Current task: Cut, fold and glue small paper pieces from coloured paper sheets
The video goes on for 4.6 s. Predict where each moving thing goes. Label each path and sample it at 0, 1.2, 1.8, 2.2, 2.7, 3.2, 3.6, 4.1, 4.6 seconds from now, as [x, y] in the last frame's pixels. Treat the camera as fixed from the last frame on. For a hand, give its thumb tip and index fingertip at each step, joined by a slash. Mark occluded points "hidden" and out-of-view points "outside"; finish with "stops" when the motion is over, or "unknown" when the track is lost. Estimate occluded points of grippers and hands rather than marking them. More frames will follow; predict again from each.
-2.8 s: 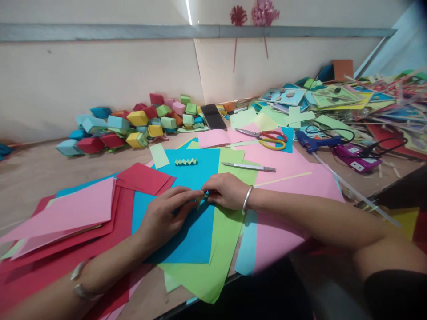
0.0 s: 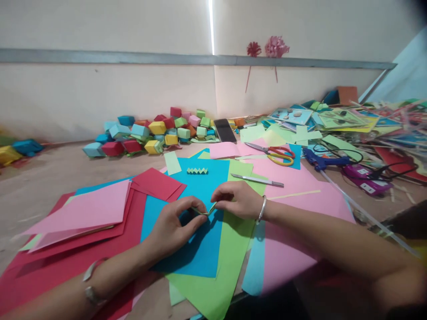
small light green folded paper strip: [209, 212] [207, 212] [198, 193] [197, 192] [199, 195] [200, 197] [201, 197] [199, 196] [192, 198]
silver craft knife: [258, 180] [258, 180] [253, 178] [235, 181] [210, 195] [212, 196] [211, 196] [219, 195] [212, 196]
left hand: [205, 213]/[204, 216] [205, 214]/[210, 220] [201, 195]/[204, 199] [202, 194]/[204, 196] [204, 198]/[205, 201] [204, 199]/[205, 201] [205, 199]/[206, 200] [202, 198]/[206, 202] [197, 200]/[201, 213]
right hand: [213, 207]/[212, 205] [210, 213]/[212, 215] [259, 177]/[258, 178] [236, 180]/[234, 181] [218, 198]/[209, 196] [219, 202]/[202, 190] [220, 204]/[201, 191] [215, 200]/[201, 191] [210, 203]/[196, 197]

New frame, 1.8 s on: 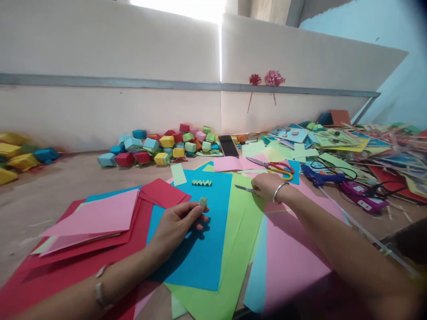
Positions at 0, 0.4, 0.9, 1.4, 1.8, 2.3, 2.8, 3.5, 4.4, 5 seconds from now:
small light green folded paper strip: [203, 204] [202, 202] [204, 206] [205, 208] [205, 208] [204, 207] [198, 208] [205, 227] [200, 212] [208, 217]
silver craft knife: [254, 191] [237, 193] [214, 206] [215, 206] [215, 207] [222, 206] [216, 206] [217, 224] [226, 197] [220, 204]
left hand: [206, 205]/[208, 210] [207, 204]/[208, 207] [209, 208]/[209, 212] [209, 209]/[209, 212] [209, 209]/[210, 211] [208, 208]/[210, 212] [203, 209]/[205, 223] [213, 230]/[209, 253] [205, 215]/[199, 214] [208, 221]/[205, 224]
right hand: [260, 190]/[258, 191] [238, 192]/[237, 193] [221, 210]/[213, 207] [222, 213]/[206, 201] [222, 215]/[205, 202] [218, 211]/[205, 202] [214, 214]/[201, 207] [208, 222]/[212, 230] [215, 213]/[213, 204] [217, 211]/[212, 212]

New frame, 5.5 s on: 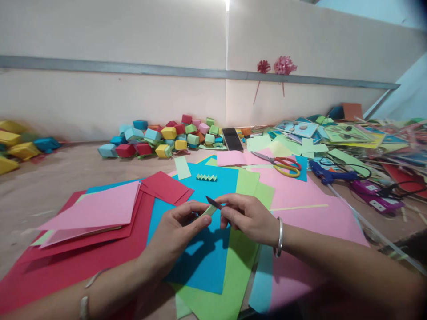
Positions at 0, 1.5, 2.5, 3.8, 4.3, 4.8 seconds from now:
silver craft knife: [220, 206] [237, 210] [273, 184] [268, 173] stops
blue hot glue gun: [330, 175] [330, 175] [330, 175] [330, 175] [329, 173] [341, 163]
left hand: [214, 216]/[211, 213] [214, 222]/[216, 219] [209, 212]/[201, 200] unknown
right hand: [220, 210]/[207, 207] [218, 213]/[210, 204] [233, 186]/[230, 179] [210, 226]/[212, 227] [340, 178]/[334, 174] [336, 168]/[332, 164]

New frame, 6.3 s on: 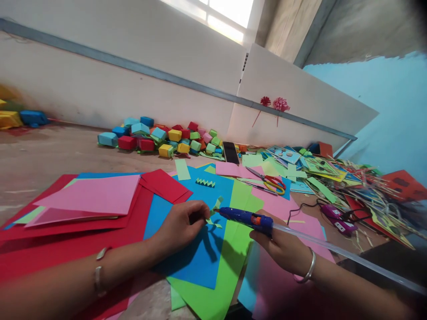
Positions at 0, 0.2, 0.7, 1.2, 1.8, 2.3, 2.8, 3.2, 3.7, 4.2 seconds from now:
small light green folded paper strip: [213, 213] [213, 214] [213, 214] [213, 214] [214, 215] [216, 211] [221, 219] [219, 222] [217, 221] [216, 219]
blue hot glue gun: [250, 220] [251, 220] [250, 219] [252, 222] [252, 222] [249, 189] [240, 193] [240, 195] [240, 198] [245, 194]
left hand: [204, 221]/[207, 222] [203, 220]/[207, 222] [201, 220]/[207, 224] [202, 219]/[207, 223] [203, 219]/[207, 223] [211, 218]/[209, 215] [213, 227]/[214, 228] [218, 231]/[218, 227] [213, 224]/[216, 224] [214, 222]/[213, 220]
right hand: [253, 229]/[258, 233] [254, 230]/[258, 233] [254, 229]/[259, 232] [256, 233]/[261, 237] [256, 232]/[261, 236] [225, 229]/[233, 207] [217, 221]/[226, 216] [215, 224]/[226, 217] [219, 219]/[224, 217] [222, 218]/[222, 204]

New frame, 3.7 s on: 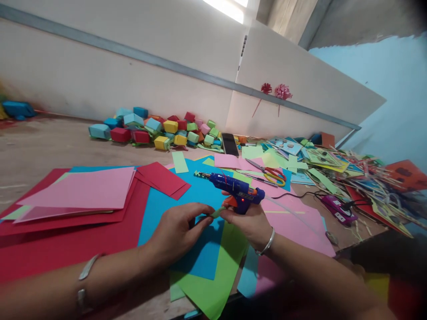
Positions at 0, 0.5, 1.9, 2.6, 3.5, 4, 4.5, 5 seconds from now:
small light green folded paper strip: [216, 213] [215, 211] [221, 210] [206, 188] [205, 193] [206, 193] [210, 194] [216, 214]
blue hot glue gun: [238, 190] [236, 188] [236, 187] [237, 189] [234, 193] [234, 194] [243, 180] [235, 192]
left hand: [212, 217]/[215, 217] [212, 214]/[212, 212] [214, 219]/[218, 217] [206, 196]/[202, 189] [203, 198]/[203, 194] [204, 199]/[204, 195] [206, 202]/[206, 196] [207, 216]/[212, 214]
right hand: [218, 212]/[223, 210] [220, 211]/[221, 196] [226, 207]/[224, 200] [227, 197]/[239, 198] [224, 201]/[237, 200] [225, 202]/[236, 200] [227, 200]/[234, 194] [220, 213]/[225, 203]

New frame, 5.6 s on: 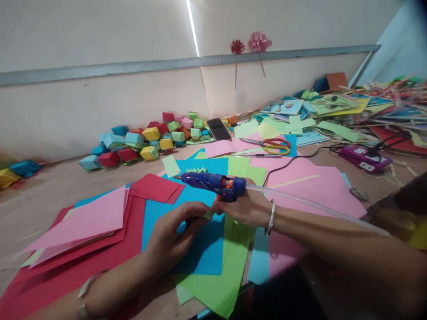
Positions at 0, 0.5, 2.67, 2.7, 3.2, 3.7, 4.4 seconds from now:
blue hot glue gun: [216, 185] [211, 188] [315, 159] [315, 159] [323, 162] stops
left hand: [199, 216]/[206, 216] [210, 229]/[210, 218] unknown
right hand: [213, 204]/[216, 205] [212, 213]/[214, 207] [323, 164]/[311, 158] [325, 165]/[311, 159] [344, 177]/[348, 186] [376, 134]/[397, 146] [206, 215]/[209, 210]

